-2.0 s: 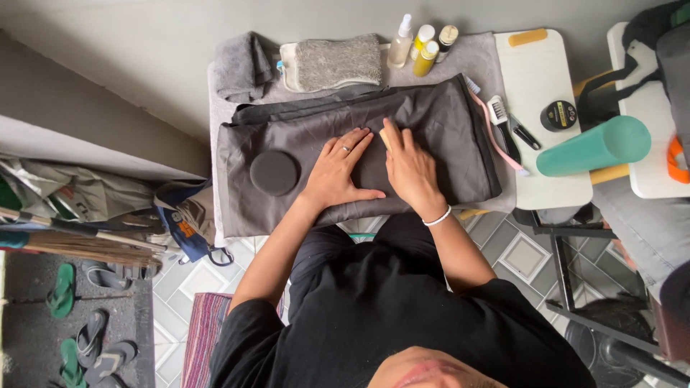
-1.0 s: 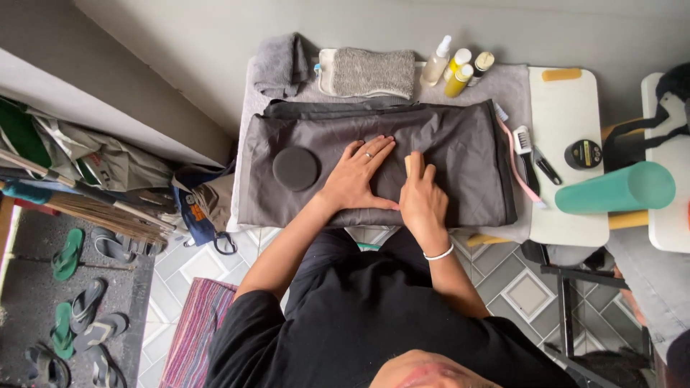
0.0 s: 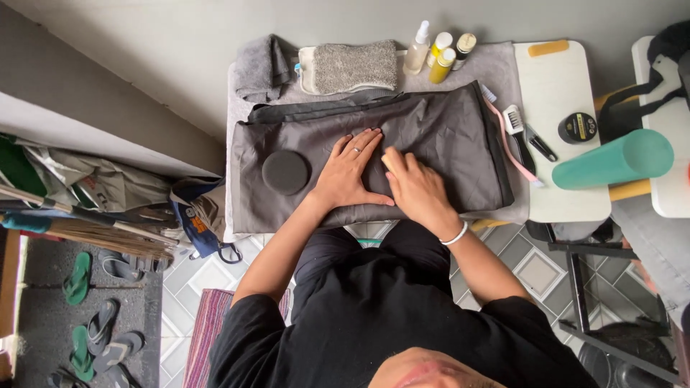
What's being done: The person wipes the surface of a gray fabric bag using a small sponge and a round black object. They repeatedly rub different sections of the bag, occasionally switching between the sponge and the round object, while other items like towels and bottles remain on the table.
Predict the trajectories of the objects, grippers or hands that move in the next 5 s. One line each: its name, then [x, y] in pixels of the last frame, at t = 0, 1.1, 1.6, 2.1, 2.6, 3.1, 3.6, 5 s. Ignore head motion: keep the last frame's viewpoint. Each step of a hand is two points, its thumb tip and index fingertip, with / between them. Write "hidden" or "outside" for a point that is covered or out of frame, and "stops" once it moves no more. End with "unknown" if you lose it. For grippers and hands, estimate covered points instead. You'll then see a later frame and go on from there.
small wooden brush with dark bristles: [389, 163] [409, 152] [383, 164] [391, 138] [414, 114] [396, 134] [403, 139] [401, 141]
left hand: [394, 208]/[380, 137] [396, 206]/[385, 138] [393, 207]/[383, 137] [393, 206]/[372, 127] stops
right hand: [387, 177]/[389, 149] [407, 164]/[408, 142] [387, 173]/[376, 153] [392, 150]/[387, 125] [412, 125]/[414, 99] [393, 144]/[393, 124] [405, 149]/[403, 127] [400, 154]/[404, 128]

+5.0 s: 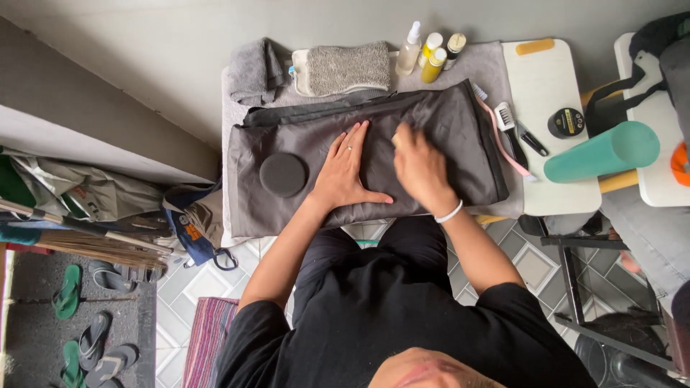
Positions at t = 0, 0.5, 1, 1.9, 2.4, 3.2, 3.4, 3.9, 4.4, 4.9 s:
small wooden brush with dark bristles: [399, 140] [408, 162] [414, 158] [412, 128] [413, 130] [405, 136] [396, 157] [391, 153] [396, 161] [371, 143]
left hand: [392, 208]/[366, 125] [392, 206]/[371, 128] [390, 206]/[371, 132] [393, 194]/[372, 130] [394, 194]/[373, 130] [393, 194]/[373, 130] [393, 195]/[374, 130] [391, 195]/[371, 129] [391, 203]/[369, 130] [391, 203]/[363, 126]
right hand: [397, 153]/[401, 127] [407, 174]/[416, 150] [413, 170]/[421, 146] [407, 141]/[418, 118] [410, 141]/[420, 120] [403, 149]/[411, 124] [395, 169]/[400, 145] [387, 168]/[396, 143] [393, 174]/[399, 152] [372, 158]/[372, 131]

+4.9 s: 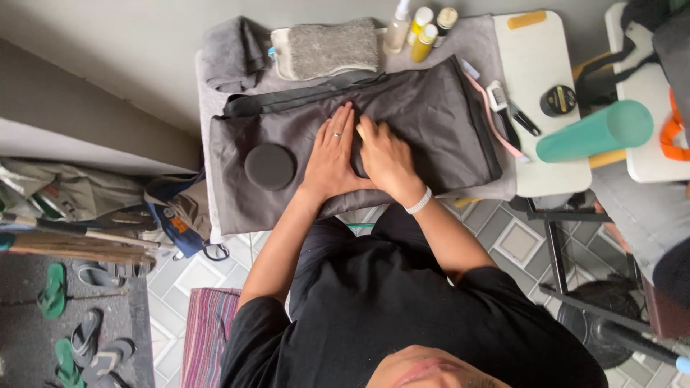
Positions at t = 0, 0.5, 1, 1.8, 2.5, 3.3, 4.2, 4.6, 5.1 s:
small wooden brush with dark bristles: [362, 130] [359, 118] [370, 137] [382, 146] [392, 145] [396, 133] [376, 112] [403, 159] [380, 106]
left hand: [385, 193]/[354, 112] [383, 193]/[351, 106] [382, 192]/[356, 109] [374, 162]/[357, 116] [374, 162]/[356, 114] [374, 161]/[357, 117] [382, 177]/[359, 118] stops
right hand: [364, 145]/[363, 118] [360, 134]/[361, 106] [372, 153]/[372, 124] [378, 159]/[382, 148] [375, 145]/[392, 126] [391, 141]/[398, 114] [380, 127]/[379, 99] [404, 172]/[407, 148] [381, 120]/[383, 92]

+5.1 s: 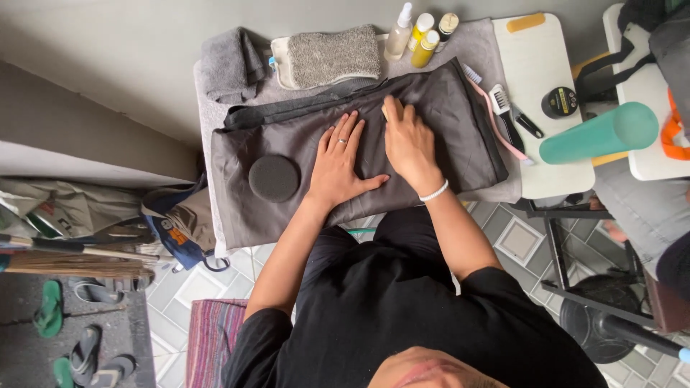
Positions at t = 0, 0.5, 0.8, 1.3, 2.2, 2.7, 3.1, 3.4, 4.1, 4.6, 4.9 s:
small wooden brush with dark bristles: [387, 111] [374, 111] [393, 154] [407, 153] [402, 150] [403, 102] [412, 146] [411, 134] [431, 150] [426, 97] [423, 112]
left hand: [388, 181]/[363, 122] [387, 181]/[356, 121] [388, 182]/[359, 121] [396, 192]/[372, 124] [391, 186]/[369, 127] stops
right hand: [389, 126]/[390, 97] [374, 124]/[371, 101] [392, 163]/[389, 146] [406, 164]/[409, 142] [401, 164]/[403, 139] [401, 113]/[408, 90] [409, 157]/[415, 136] [409, 144]/[415, 122] [429, 163]/[433, 139] [423, 108]/[433, 86] [420, 121]/[426, 104]

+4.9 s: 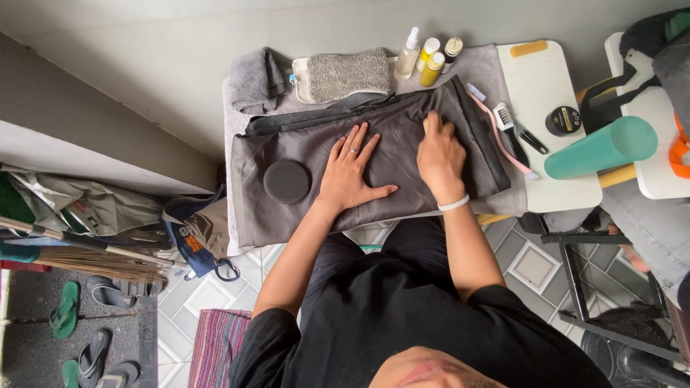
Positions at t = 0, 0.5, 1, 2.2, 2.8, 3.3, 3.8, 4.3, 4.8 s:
small wooden brush with dark bristles: [429, 126] [431, 142] [412, 154] [398, 135] [404, 130] [394, 143] [372, 158] [390, 150] [398, 147]
right hand: [426, 135]/[432, 119] [427, 154]/[434, 135] [411, 166]/[414, 145] [398, 148]/[400, 126] [405, 143]/[407, 121] [395, 154]/[393, 133] [374, 170]/[366, 151] [389, 161]/[388, 142] [389, 150]/[398, 138]

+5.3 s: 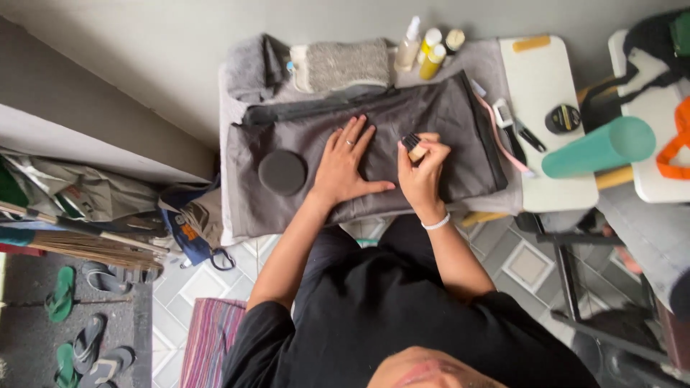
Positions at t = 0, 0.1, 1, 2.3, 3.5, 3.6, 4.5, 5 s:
small wooden brush with dark bristles: [414, 148] [418, 148] [338, 144] [336, 141] [337, 163] [365, 136] [329, 189] [410, 141]
left hand: [392, 192]/[372, 129] [393, 190]/[373, 129] [309, 169]/[279, 143] stops
right hand: [402, 145]/[423, 146] [401, 142]/[424, 142] [336, 153]/[334, 132] [338, 145]/[334, 134] [340, 170]/[336, 161] [367, 145]/[365, 127] [333, 197]/[324, 184] [407, 149]/[409, 128]

